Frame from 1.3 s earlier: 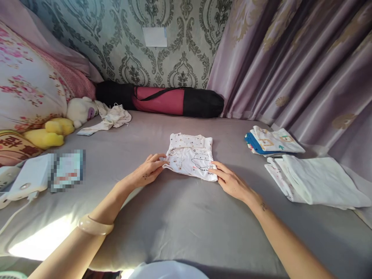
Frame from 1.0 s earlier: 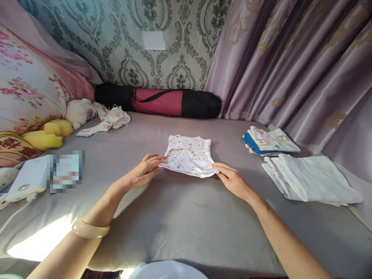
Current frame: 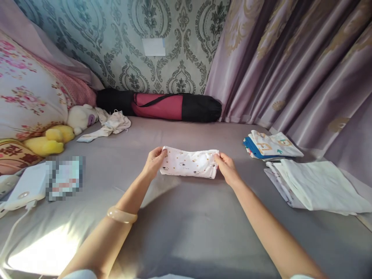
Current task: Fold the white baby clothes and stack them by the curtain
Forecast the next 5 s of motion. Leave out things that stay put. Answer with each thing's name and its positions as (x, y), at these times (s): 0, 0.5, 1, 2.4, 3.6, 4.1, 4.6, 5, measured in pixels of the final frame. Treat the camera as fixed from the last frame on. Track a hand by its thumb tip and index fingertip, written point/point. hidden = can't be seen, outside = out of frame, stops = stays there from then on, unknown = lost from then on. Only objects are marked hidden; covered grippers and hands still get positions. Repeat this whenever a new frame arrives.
left hand: (168, 150)/(168, 154) (170, 151)/(169, 150) (181, 161)/(183, 155) (159, 157)/(158, 155) (158, 157)/(158, 155) (157, 157)/(159, 155) (167, 157)/(169, 153) (188, 164)/(187, 157)
right hand: (214, 154)/(212, 158) (211, 157)/(212, 158) (193, 162)/(190, 153) (198, 164)/(201, 155) (164, 157)/(168, 146) (165, 156)/(166, 148) (218, 161)/(218, 163) (207, 161)/(211, 167)

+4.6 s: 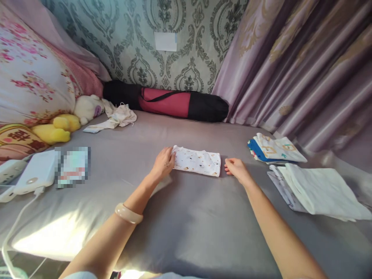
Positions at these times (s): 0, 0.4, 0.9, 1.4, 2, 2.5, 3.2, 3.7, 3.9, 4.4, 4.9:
white speckled baby garment: (196, 161) (197, 161) (195, 156) (185, 154) (177, 152) (176, 155) (175, 156) (178, 154) (175, 157) (177, 156) (160, 154)
left hand: (174, 153)/(175, 149) (194, 162)/(193, 155) (194, 162)/(194, 153) (182, 156)/(186, 156) (167, 150)/(168, 153) (171, 160)/(170, 152) (161, 156)/(163, 151) (159, 156)/(162, 151) (161, 156)/(164, 151) (172, 157)/(176, 151) (160, 143)/(175, 144)
right hand: (223, 160)/(223, 163) (213, 160)/(217, 166) (208, 153)/(207, 152) (186, 148)/(186, 147) (175, 154)/(173, 151) (188, 141)/(185, 133) (178, 149)/(179, 142) (167, 158)/(169, 149) (182, 149)/(182, 142) (182, 154)/(184, 154) (167, 142)/(168, 139)

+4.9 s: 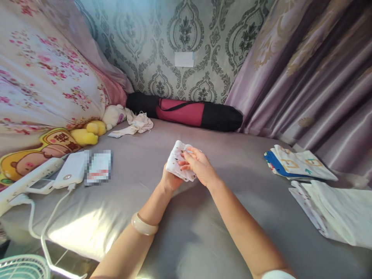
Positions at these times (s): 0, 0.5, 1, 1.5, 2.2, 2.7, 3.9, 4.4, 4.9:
white speckled baby garment: (181, 161) (184, 161) (177, 162) (200, 168) (318, 141) (303, 162) (297, 157) stops
white blue-trimmed baby top with ties: (137, 125) (137, 125) (137, 125) (137, 125) (137, 125) (137, 125) (138, 122) (149, 134) (180, 157)
left hand: (178, 151)/(191, 152) (179, 158)/(185, 149) (177, 156)/(186, 154) unknown
right hand: (185, 151)/(185, 147) (178, 164)/(182, 151) (173, 183)/(185, 158) (216, 170)/(214, 164) (316, 156)/(324, 142) (297, 166)/(298, 154) (203, 164)/(204, 158) (203, 164)/(204, 158) (205, 158)/(203, 156)

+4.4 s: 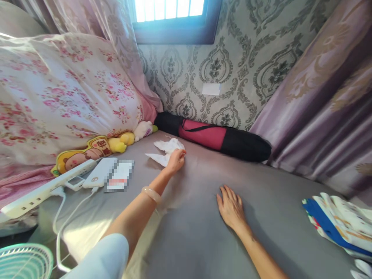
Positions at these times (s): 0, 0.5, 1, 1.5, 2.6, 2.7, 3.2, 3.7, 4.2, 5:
white blue-trimmed baby top with ties: (169, 151) (195, 186) (222, 192) (227, 205) (238, 205) (236, 202) (251, 180) (245, 165) (241, 175) (243, 179)
left hand: (182, 156)/(186, 154) (207, 168)/(211, 158) (222, 167)/(229, 163) (220, 178)/(221, 174) (213, 170)/(213, 163) (213, 159)/(212, 154) (221, 145)/(216, 142) (226, 144)/(219, 145) (231, 145)/(224, 144) (221, 142)/(215, 141)
right hand: (219, 196)/(221, 188) (223, 191)/(220, 187) (231, 194)/(243, 185) (244, 189)/(240, 188) (293, 197)/(285, 191) (302, 199)/(290, 189) (307, 170)/(307, 171) (283, 167)/(280, 166) (274, 168)/(276, 169) (304, 174)/(295, 171)

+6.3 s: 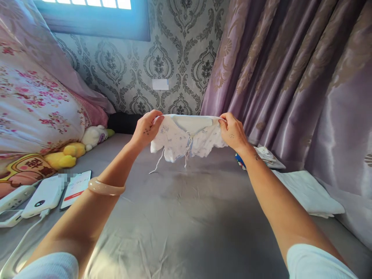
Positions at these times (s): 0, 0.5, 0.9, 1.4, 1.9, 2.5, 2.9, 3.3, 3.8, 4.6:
white blue-trimmed baby top with ties: (189, 137) (185, 156) (185, 185) (184, 180) (183, 177) stops
left hand: (162, 119)/(164, 119) (147, 105)/(145, 102) (168, 157)/(165, 161) (168, 154)/(167, 156) (169, 154)/(167, 156) (172, 159)/(172, 159) (180, 183)/(181, 181) (179, 183)/(180, 186) (183, 185)/(183, 187) (187, 187)/(186, 189)
right hand: (219, 118)/(217, 119) (232, 120)/(230, 119) (204, 157)/(204, 158) (203, 157)/(202, 157) (200, 157)/(199, 157) (196, 156)/(193, 156) (180, 161)/(182, 164) (181, 164)/(180, 165) (181, 160)/(180, 161) (188, 165)/(187, 166)

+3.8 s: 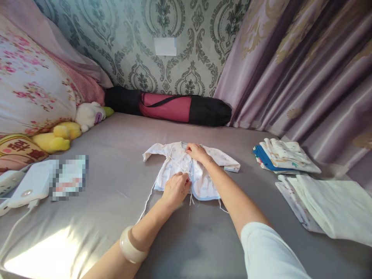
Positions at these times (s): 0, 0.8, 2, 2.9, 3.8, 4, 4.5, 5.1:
left hand: (188, 183)/(188, 185) (193, 186)/(192, 188) (190, 183)/(188, 186) (170, 166)/(167, 170) (162, 181)/(157, 181) (160, 181)/(156, 180) (182, 190)/(182, 187) (180, 189)/(185, 190)
right hand: (188, 150)/(187, 151) (196, 158)/(194, 159) (196, 156)/(193, 156) (204, 154)/(200, 150) (215, 182)/(218, 183) (216, 186)/(218, 183) (192, 193)/(191, 184) (189, 189)/(184, 187)

